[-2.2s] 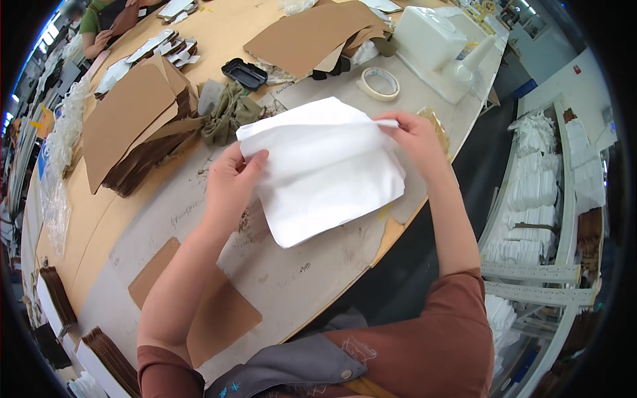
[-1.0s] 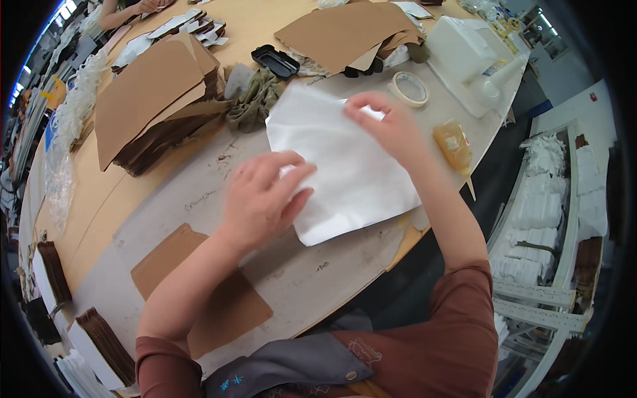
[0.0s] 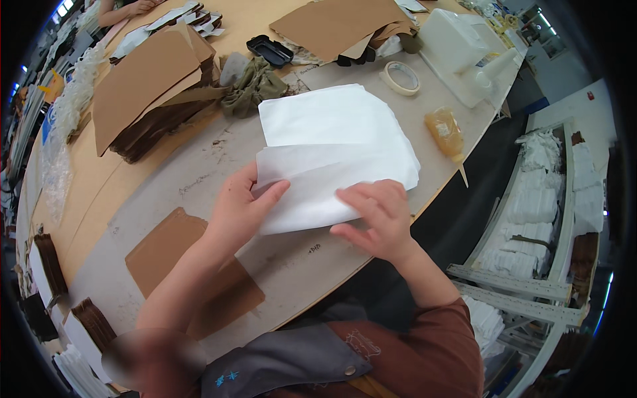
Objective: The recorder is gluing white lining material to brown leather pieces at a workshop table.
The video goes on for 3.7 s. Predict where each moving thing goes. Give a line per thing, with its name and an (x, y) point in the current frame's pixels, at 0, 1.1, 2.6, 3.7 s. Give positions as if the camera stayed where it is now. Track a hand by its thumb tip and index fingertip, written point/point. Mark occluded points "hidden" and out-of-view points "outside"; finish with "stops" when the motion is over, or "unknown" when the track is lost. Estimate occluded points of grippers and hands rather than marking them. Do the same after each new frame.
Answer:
white lining sheet: (323, 187) (178, 281) (175, 266) (171, 264)
left hand: (288, 186)/(284, 172) (153, 296)/(144, 286) (146, 281)/(142, 274) (149, 281)/(145, 273)
right hand: (334, 228)/(341, 191) (216, 261)/(201, 255) (210, 243)/(202, 234) unknown

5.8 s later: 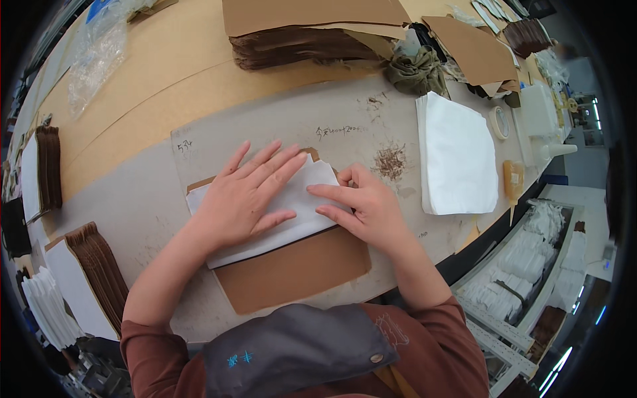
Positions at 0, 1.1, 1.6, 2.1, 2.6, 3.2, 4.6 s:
white lining sheet: (279, 211) (266, 230) (270, 234) (273, 234) (277, 234) (277, 236) (271, 237)
left hand: (291, 217)/(303, 164) (223, 281)/(221, 276) (235, 297)/(243, 293) (239, 301)/(246, 296) (237, 305)/(244, 297) (243, 311)/(238, 300) (219, 298)/(221, 294)
right hand: (322, 211)/(316, 191) (357, 245)/(346, 238) (375, 252)/(354, 246) (369, 257)/(352, 253) (368, 258)/(351, 254) (371, 257)/(358, 254) (378, 241)/(366, 236)

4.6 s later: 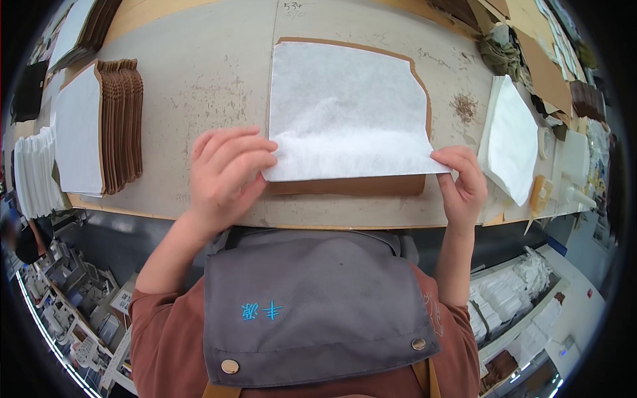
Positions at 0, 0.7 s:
left hand: (254, 169)/(266, 158) (260, 187)/(273, 180)
right hand: (437, 170)/(435, 155) (426, 196)/(421, 181)

